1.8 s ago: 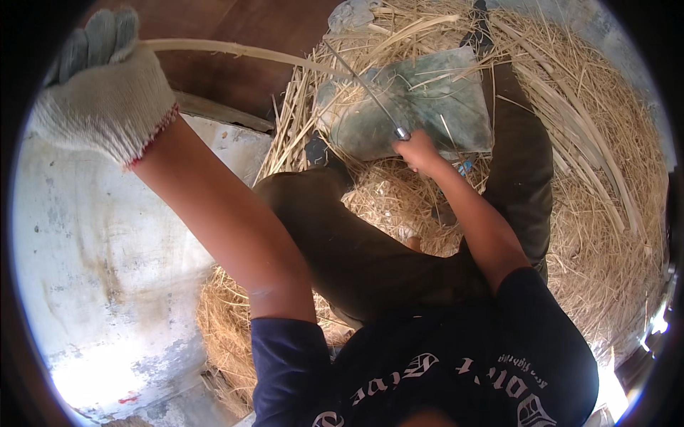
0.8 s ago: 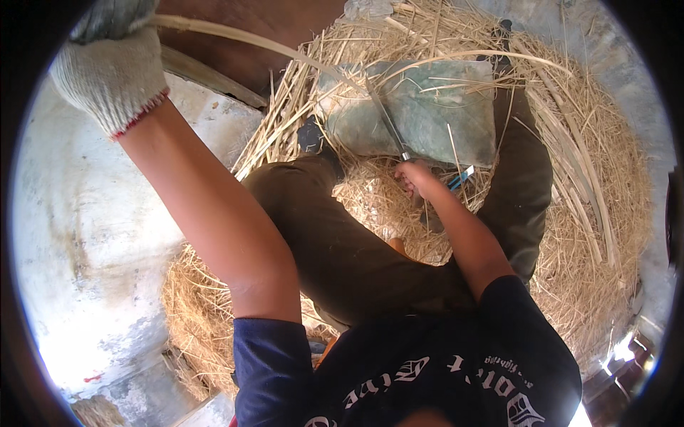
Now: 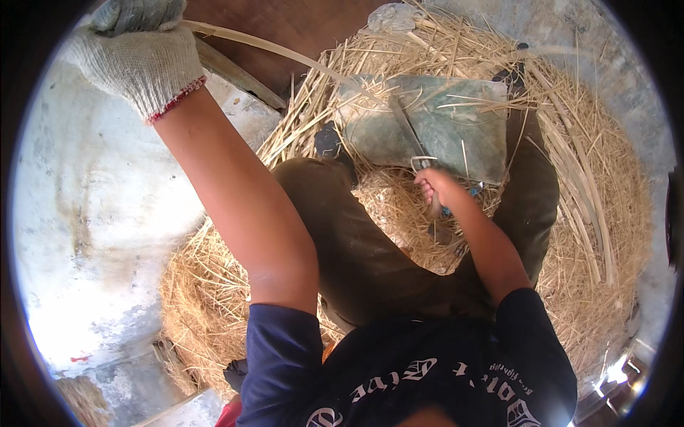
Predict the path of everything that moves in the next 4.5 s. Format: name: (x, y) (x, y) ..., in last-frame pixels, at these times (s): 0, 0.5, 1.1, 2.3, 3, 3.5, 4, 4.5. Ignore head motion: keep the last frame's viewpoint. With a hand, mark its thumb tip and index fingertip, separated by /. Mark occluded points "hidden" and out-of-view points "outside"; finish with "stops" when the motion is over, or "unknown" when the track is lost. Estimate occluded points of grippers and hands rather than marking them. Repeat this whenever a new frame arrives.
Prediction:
long steel machete: (413, 139) (426, 65) (389, 127) (398, 148) (408, 132) (389, 136) (570, 100) (382, 116)
long thin bamboo strip: (235, 36) (214, 13) (171, 21) (241, 70) (266, 103) (284, 128) hidden hidden
right hand: (417, 177)/(424, 180) (402, 150)/(412, 167) (414, 218)/(427, 229) (413, 244)/(422, 256) (430, 237)/(440, 241) (413, 214)/(417, 222) (432, 211)/(442, 225) (403, 236)/(414, 244)

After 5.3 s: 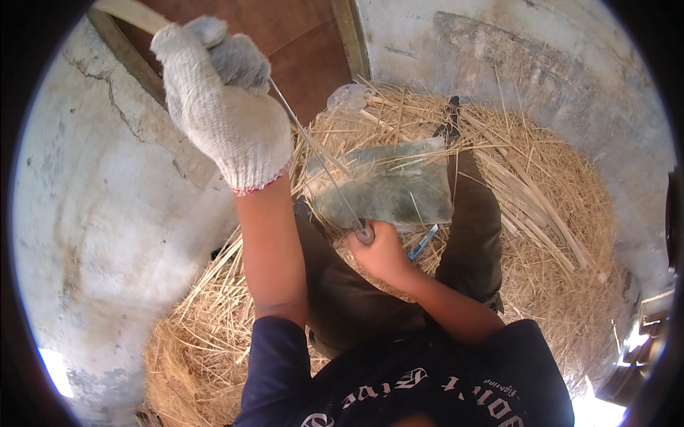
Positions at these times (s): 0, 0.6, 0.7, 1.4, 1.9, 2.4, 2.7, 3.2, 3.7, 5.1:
long steel machete: (324, 165) (332, 175) (314, 164) (331, 180) (365, 202) (362, 185) (355, 152) (401, 129) (403, 129) (391, 219)
long thin bamboo strip: (280, 101) (284, 132) (279, 127) (265, 110) (241, 109) (249, 112) (263, 125) (270, 133) (271, 130) (280, 132)
left hand: (171, 36)/(223, 38) (157, 46)/(209, 43) (149, 42)/(206, 39) (156, 46)/(178, 53) (140, 70)/(158, 65) (146, 50)/(161, 72) (160, 48)/(188, 33) (154, 47)/(204, 49) (154, 45)/(201, 42) (151, 37)/(200, 34)
right hand: (350, 235)/(357, 242) (356, 236)/(361, 242) (345, 231)/(352, 237) (345, 223)/(352, 226) (368, 236)/(372, 245) (366, 213)/(372, 222) (355, 220)/(366, 229) (367, 219)/(376, 226) (376, 216)/(385, 224) (387, 242)/(390, 248)

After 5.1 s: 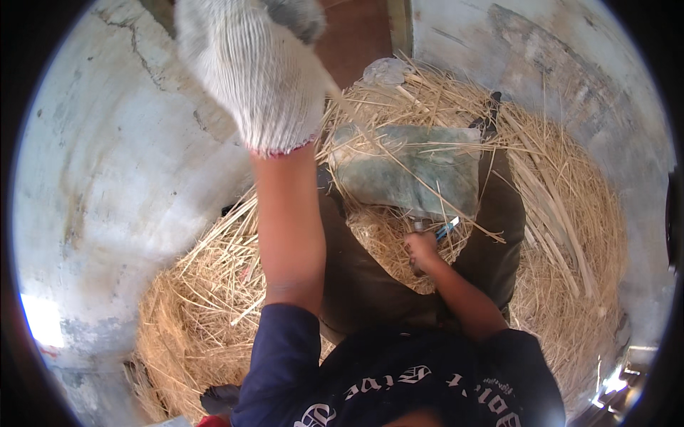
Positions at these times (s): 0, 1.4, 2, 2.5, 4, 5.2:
long steel machete: (415, 203) (464, 109) (492, 98) (386, 175) (406, 179) (475, 150)
long thin bamboo strip: (333, 91) (306, 73) (296, 81) (276, 59) (263, 103) (242, 103)
left hand: outside outside outside outside (94, 80)/(122, 80) (96, 114)/(120, 103)
right hand: (406, 226)/(408, 232) (412, 183)/(415, 194) (418, 163)/(423, 172) (392, 210)/(397, 214) (406, 213)/(408, 220) (477, 177)/(486, 185)

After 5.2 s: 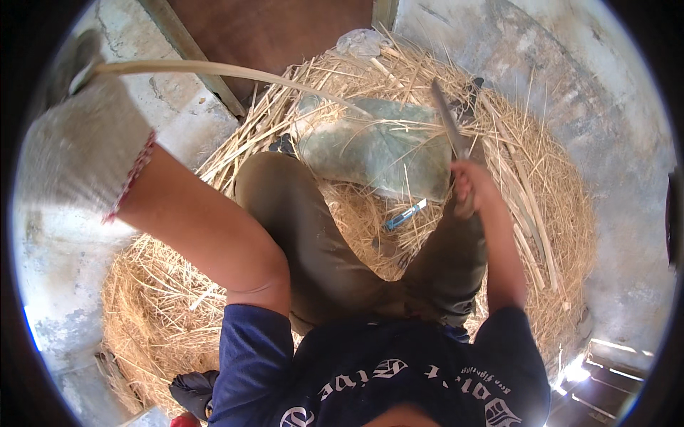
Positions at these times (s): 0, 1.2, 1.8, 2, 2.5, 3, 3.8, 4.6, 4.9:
long steel machete: (452, 133) (396, 141) (429, 122) (398, 170) (385, 170) (396, 159) (396, 137) (393, 111) (389, 144)
long thin bamboo strip: (192, 66) (312, 39) (348, 47) (353, 48) (338, 48) (344, 47) (318, 41) (363, 70) (362, 55)
right hand: (452, 162)/(461, 171) (396, 208)/(400, 216) (395, 193)/(398, 201) (389, 201)/(391, 209) (383, 206)/(388, 216) (385, 192)/(389, 201) (388, 188)/(393, 199) (384, 166)/(389, 176) (383, 182)/(383, 190)

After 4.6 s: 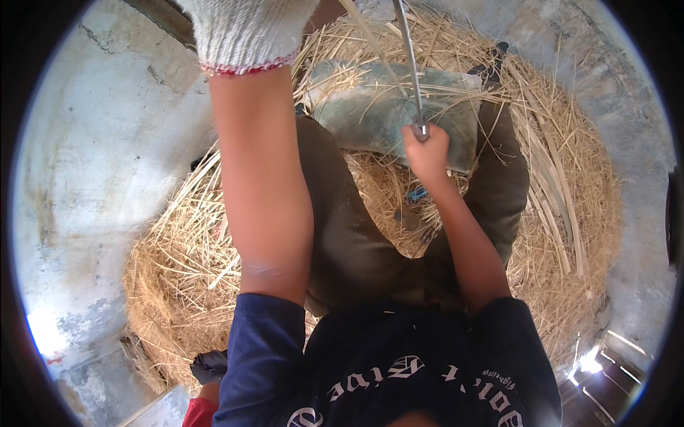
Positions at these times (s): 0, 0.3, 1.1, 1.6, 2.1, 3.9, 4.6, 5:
long steel machete: (413, 75) (410, 111) (413, 122) (415, 123) (413, 121) (532, 96) (419, 65) (391, 134)
long thin bamboo strip: (351, 11) outside (238, 13) (174, 77) outside (352, 42) (343, 27) (343, 27)
right hand: (405, 134)/(411, 145) (405, 151)/(406, 160) (402, 157)/(403, 164) (403, 158)/(405, 163) (402, 160)/(403, 166) (456, 92)/(446, 108) (406, 117)/(412, 133) (386, 173)/(387, 179)

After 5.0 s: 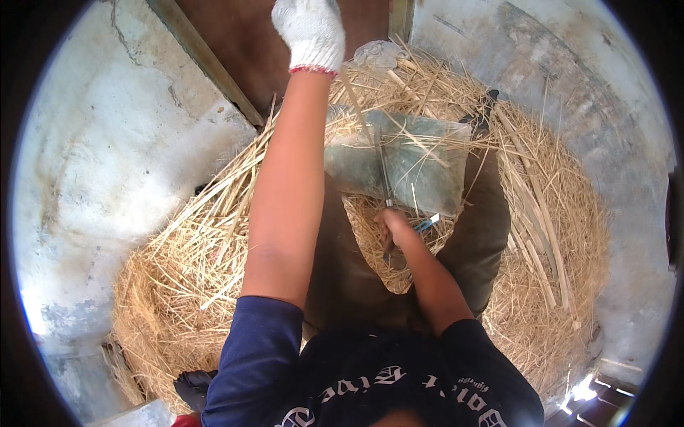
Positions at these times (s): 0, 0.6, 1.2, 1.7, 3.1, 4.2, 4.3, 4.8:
long steel machete: (385, 179) (384, 175) (414, 142) (438, 116) (387, 173) (382, 169) (381, 147) (385, 170)
long thin bamboo strip: (347, 85) (333, 93) (349, 109) (351, 102) (358, 111) (357, 113) (358, 119) (354, 110)
right hand: (378, 216)/(378, 221) (381, 204)/(383, 212) (374, 190)/(378, 205) (393, 180)/(399, 192) (388, 213)/(391, 219) (377, 205)/(381, 214) (374, 198)/(379, 208) (385, 210)/(388, 217)

